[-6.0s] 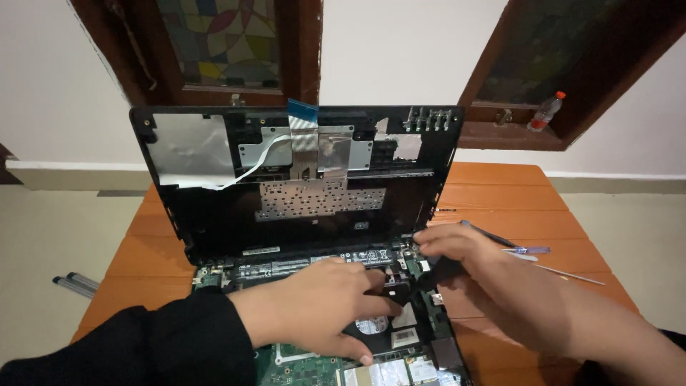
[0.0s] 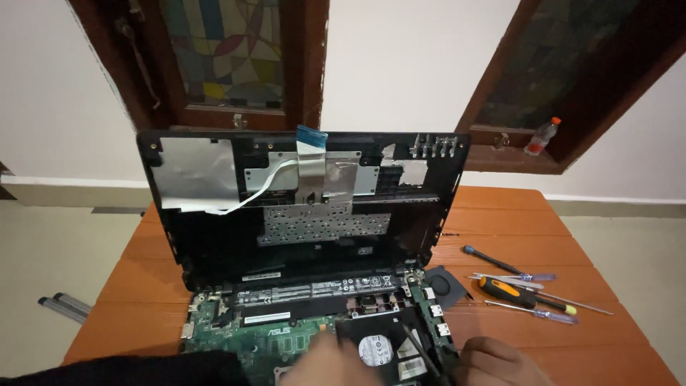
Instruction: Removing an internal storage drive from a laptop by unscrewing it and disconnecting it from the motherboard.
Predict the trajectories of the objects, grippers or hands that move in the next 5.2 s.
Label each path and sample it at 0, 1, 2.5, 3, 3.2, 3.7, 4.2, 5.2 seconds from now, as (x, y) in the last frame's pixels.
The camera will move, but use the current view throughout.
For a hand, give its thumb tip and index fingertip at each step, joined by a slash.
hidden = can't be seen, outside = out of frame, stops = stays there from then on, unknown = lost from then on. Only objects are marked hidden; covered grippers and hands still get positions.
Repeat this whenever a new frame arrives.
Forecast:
left hand: (354, 356)/(342, 358) (343, 364)/(329, 371) (381, 307)/(380, 315) (360, 336)/(354, 345) (359, 342)/(357, 353) (363, 345)/(354, 355) (360, 334)/(355, 349) (354, 369)/(345, 373)
right hand: (452, 372)/(453, 375) outside/(450, 381) (435, 384)/(418, 379) outside/(421, 379) (427, 382)/(428, 378) (434, 382)/(414, 367) (436, 378)/(419, 365) (433, 385)/(420, 369)

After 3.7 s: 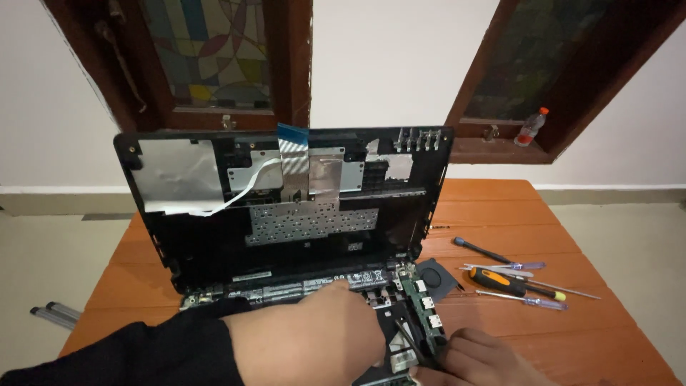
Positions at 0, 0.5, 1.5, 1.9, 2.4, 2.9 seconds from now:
left hand: (359, 342)/(350, 352) (356, 331)/(351, 347) (349, 366)/(340, 370) (357, 348)/(351, 357) (361, 344)/(353, 353) (359, 343)/(352, 347)

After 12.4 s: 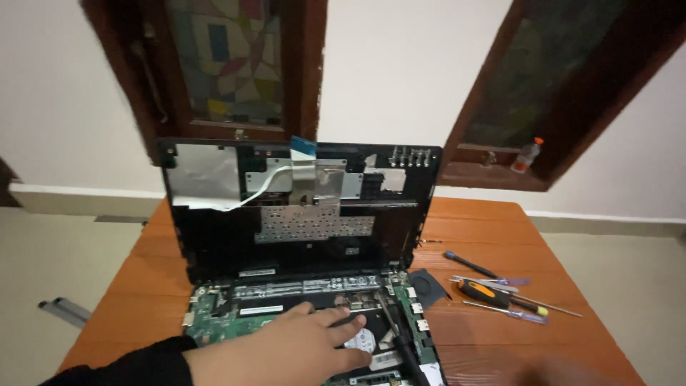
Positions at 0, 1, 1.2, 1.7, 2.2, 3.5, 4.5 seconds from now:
black-handled screwdriver: (404, 350) (465, 318) (459, 311) (445, 306) (416, 284) (420, 301) (449, 369)
left hand: outside/(368, 359) outside/(385, 358) outside/(387, 358) outside/(376, 367) outside/(375, 369) outside/(374, 370) outside/(371, 365)

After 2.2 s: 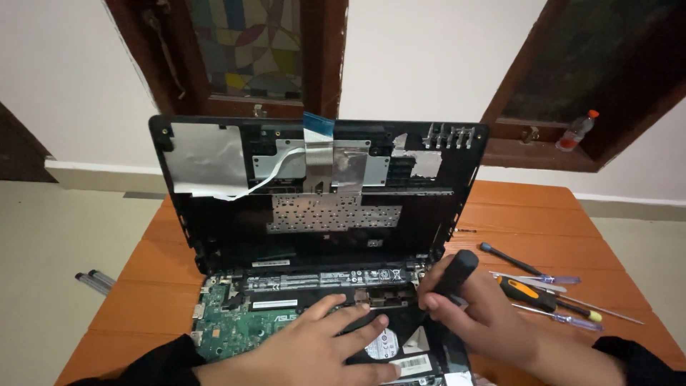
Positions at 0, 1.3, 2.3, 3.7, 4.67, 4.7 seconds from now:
black-handled screwdriver: (446, 285) (451, 306) outside (447, 298) (461, 293) (462, 294)
right hand: (428, 295)/(422, 302) (437, 318)/(425, 313) outside (438, 313)/(445, 273) (462, 302)/(460, 257) (462, 304)/(460, 256)

